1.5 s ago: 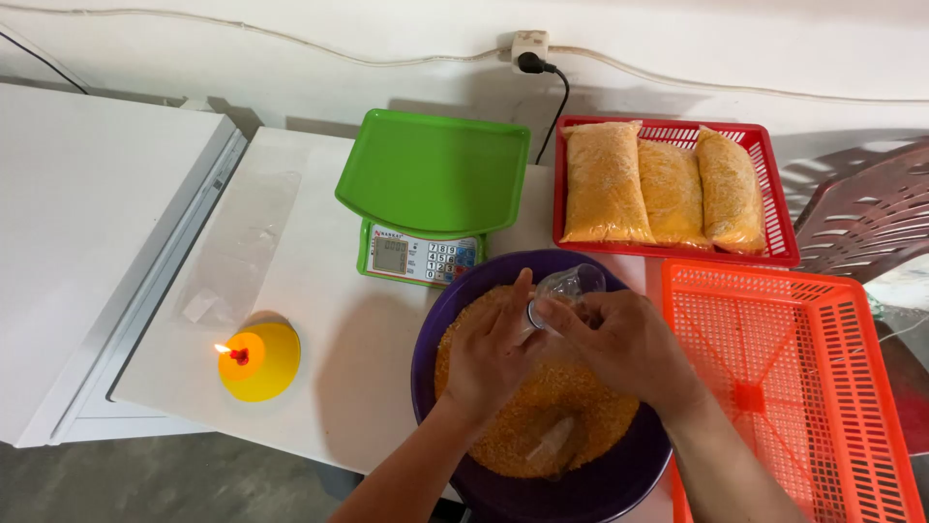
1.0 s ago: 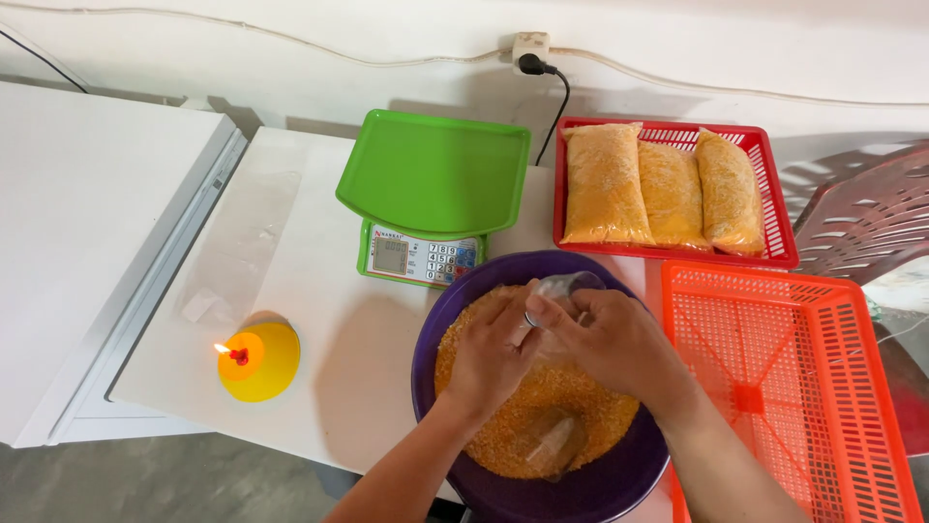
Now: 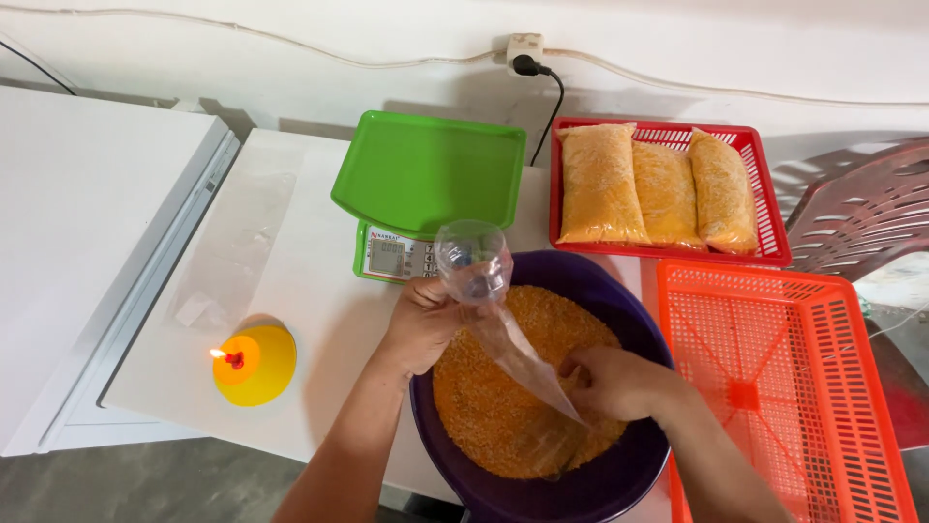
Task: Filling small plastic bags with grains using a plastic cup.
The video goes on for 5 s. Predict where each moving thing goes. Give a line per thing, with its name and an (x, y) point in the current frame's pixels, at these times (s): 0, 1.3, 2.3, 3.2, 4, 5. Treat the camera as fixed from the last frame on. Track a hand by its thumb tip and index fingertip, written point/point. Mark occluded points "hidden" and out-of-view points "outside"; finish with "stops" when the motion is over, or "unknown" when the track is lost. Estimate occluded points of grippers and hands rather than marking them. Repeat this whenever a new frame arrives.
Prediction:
clear glass cup: (557, 436) (544, 411) (529, 344) (458, 320) (485, 303) (547, 376)
clear plastic bottle-top funnel: (473, 263) (501, 283) (459, 199) (522, 225) (486, 191) (510, 209)
open clear plastic bag: (520, 359) (510, 372) (506, 303) (521, 271) (548, 249) (544, 267)
left hand: (485, 309)/(490, 278) (492, 304)/(491, 279) (472, 236)/(466, 215) (511, 249)/(499, 214) (495, 217)/(483, 192) (507, 234)/(501, 208)
right hand: (575, 389)/(566, 372) (552, 399)/(544, 358) (553, 368)/(560, 321) (473, 345)/(485, 299) (520, 331)/(531, 282) (562, 404)/(569, 344)

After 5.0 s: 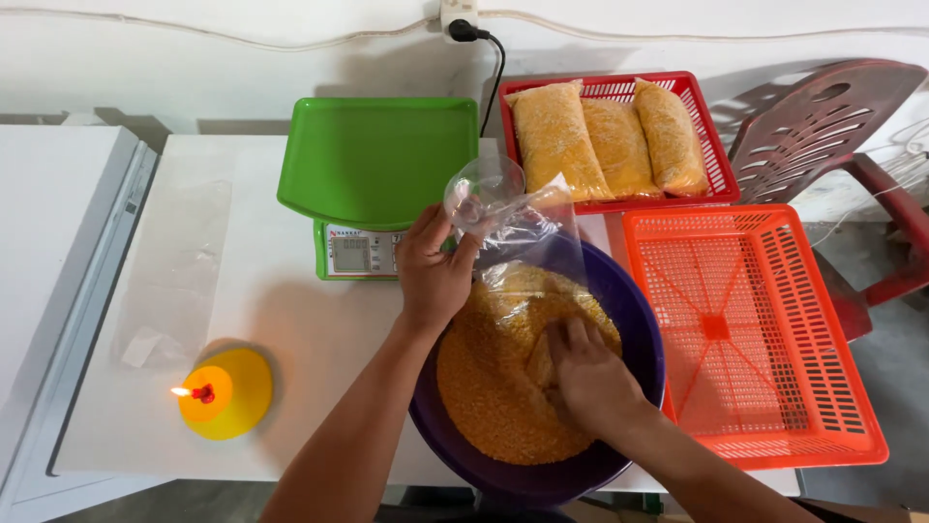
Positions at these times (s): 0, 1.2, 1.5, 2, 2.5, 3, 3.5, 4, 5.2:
clear glass cup: (552, 357) (602, 290) (582, 296) (571, 285) (576, 257) (611, 189) (639, 150) (688, 155) (593, 343)
clear plastic bottle-top funnel: (485, 196) (555, 328) (545, 324) (540, 316) (536, 291) (551, 239) (553, 215) (507, 197) (507, 245)
open clear plastic bag: (528, 250) (541, 403) (538, 396) (541, 386) (551, 355) (566, 317) (566, 282) (548, 271) (521, 309)
left hand: (486, 222)/(476, 196) (549, 362)/(552, 343) (538, 353)/(535, 345) (536, 346)/(532, 331) (543, 312)/(545, 284) (551, 266)/(553, 245) (555, 250)/(550, 222) (517, 239)/(515, 216) (494, 276)/(492, 256)
right hand: (557, 378)/(554, 319) (619, 298)/(613, 245) (595, 314)/(592, 248) (577, 311)/(581, 238) (576, 308)/(583, 223) (602, 267)/(613, 176) (613, 241)/(637, 159) (719, 176)/(753, 110) (607, 332)/(582, 305)

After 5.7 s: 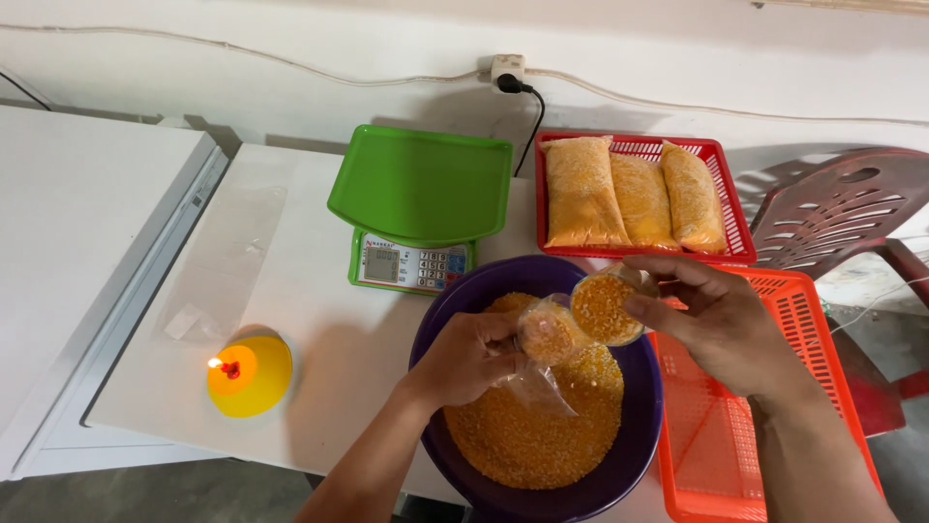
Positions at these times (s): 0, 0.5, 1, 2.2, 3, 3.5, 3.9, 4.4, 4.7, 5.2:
clear glass cup: (613, 302) (592, 310) (598, 299) (618, 235) (612, 209) (641, 297) (496, 338) (511, 352) (520, 361) (536, 376)
clear plastic bottle-top funnel: (550, 331) (552, 339) (559, 326) (570, 276) (559, 262) (523, 232) (476, 208) (442, 244) (467, 246) (503, 255)
open clear plastic bag: (537, 385) (542, 394) (556, 385) (569, 326) (558, 326) (535, 303) (510, 270) (485, 277) (498, 274) (508, 296)
left hand: (525, 362)/(537, 344) (544, 371)/(540, 354) (554, 356)/(540, 354) (565, 309)/(566, 287) (555, 294)/(554, 265) (522, 272)/(518, 252) (483, 240)/(472, 214) (456, 259)/(442, 238) (475, 262)/(460, 240) (501, 281)/(496, 261)
right hand: (636, 306)/(628, 267) (601, 327)/(611, 264) (593, 327)/(613, 257) (598, 293)/(621, 203) (585, 288)/(608, 208) (654, 306)/(665, 247) (498, 363)/(487, 324) (461, 381)/(456, 348) (451, 412)/(440, 382) (547, 359)/(527, 340)

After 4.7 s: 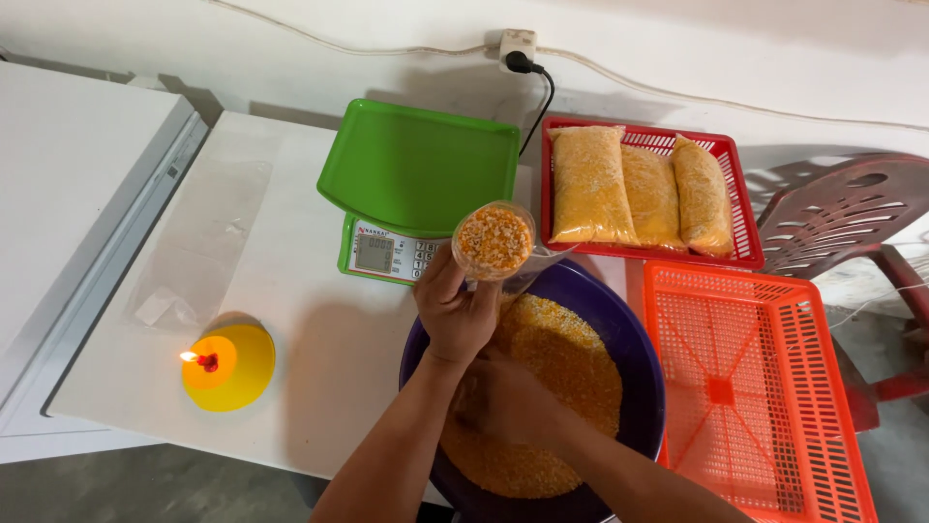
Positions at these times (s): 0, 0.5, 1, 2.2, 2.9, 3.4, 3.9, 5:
clear glass cup: (535, 363) (552, 380) (681, 273) (688, 260) (699, 251) (697, 249) (661, 259) (660, 269)
clear plastic bottle-top funnel: (493, 241) (530, 252) (570, 283) (550, 282) (568, 298) (559, 279) (598, 314) (593, 316)
open clear plastic bag: (525, 273) (534, 296) (565, 335) (570, 338) (587, 352) (578, 341) (576, 365) (580, 363)
left hand: (500, 258)/(487, 234) (527, 280)/(522, 258) (565, 315)/(570, 297) (555, 317)/(563, 295) (568, 323)/(567, 294) (568, 325)/(567, 285) (590, 358)/(600, 333) (587, 353)/(594, 333)
right hand: (458, 411)/(447, 379) (567, 364)/(543, 341) (735, 255)/(697, 240) (758, 243)/(717, 227) (774, 231)/(726, 231) (772, 233)/(727, 225) (703, 264)/(699, 211) (660, 313)/(678, 223)

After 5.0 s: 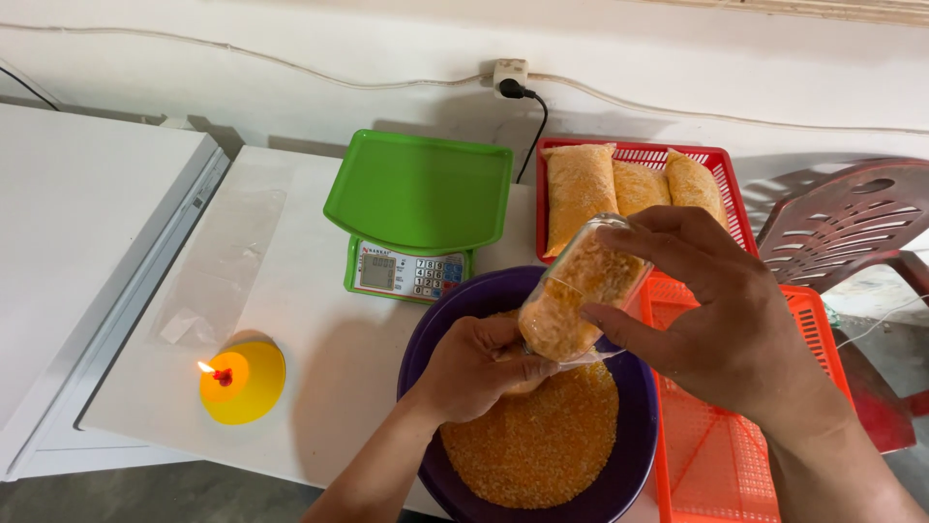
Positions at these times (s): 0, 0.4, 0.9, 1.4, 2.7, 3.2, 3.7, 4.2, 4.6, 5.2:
clear glass cup: (592, 278) (590, 271) (587, 250) (623, 226) (520, 344) (512, 415) (563, 414) (546, 423) (564, 400) (576, 382)
clear plastic bottle-top funnel: (556, 327) (557, 318) (551, 301) (543, 294) (429, 259) (447, 268) (446, 269) (501, 252) (484, 247) (481, 258)
open clear plastic bag: (544, 372) (543, 372) (544, 356) (540, 355) (469, 307) (482, 308) (484, 309) (501, 308) (509, 330) (510, 325)
left hand: (549, 362)/(559, 344) (554, 353)/(563, 333) (548, 335)/(554, 316) (542, 325)/(543, 300) (440, 279)/(427, 253) (455, 283)/(441, 262) (454, 283)/(441, 261) (496, 285)/(494, 254) (498, 289)/(501, 264) (494, 297)/(495, 273)
right hand: (596, 319)/(605, 235) (587, 322)/(597, 233) (583, 324)/(596, 248) (605, 301)/(670, 200) (536, 368)/(521, 339) (522, 420)/(530, 360) (551, 411)/(550, 386) (552, 412)/(535, 390) (576, 386)/(559, 366) (593, 363)/(572, 344)

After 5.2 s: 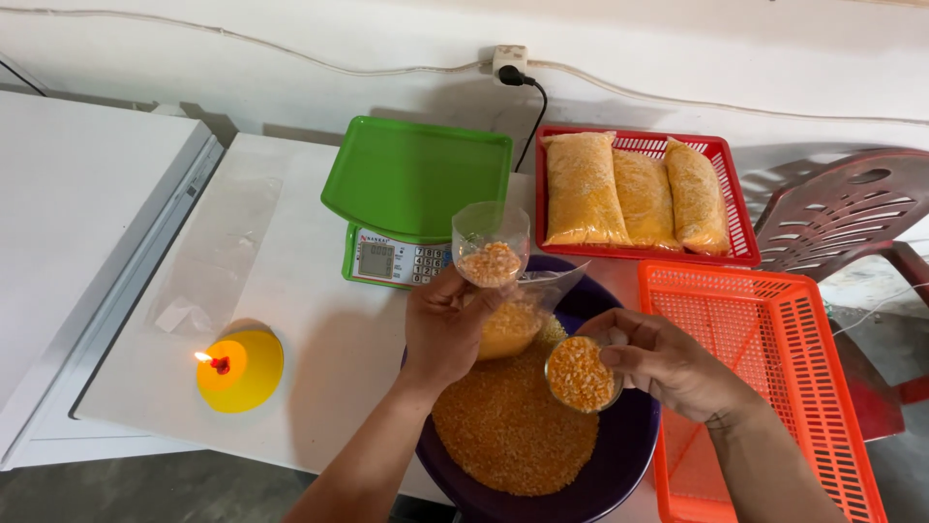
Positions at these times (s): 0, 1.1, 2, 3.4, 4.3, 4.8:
clear glass cup: (585, 372) (636, 308) (614, 278) (604, 266) (593, 236) (592, 225)
clear plastic bottle-top funnel: (491, 247) (530, 281) (553, 321) (559, 309) (559, 285) (554, 274)
open clear plastic bag: (520, 315) (530, 334) (564, 352) (526, 344) (553, 345) (548, 337)
left hand: (504, 287)/(505, 263) (529, 307)/(527, 281) (541, 366)/(550, 335) (551, 344)/(554, 333) (562, 317)/(563, 293) (556, 302)/(554, 280)
right hand: (602, 353)/(580, 334) (691, 285)/(662, 264) (642, 280)/(632, 237) (601, 304)/(623, 224) (588, 297)/(589, 206) (586, 287)/(582, 201)

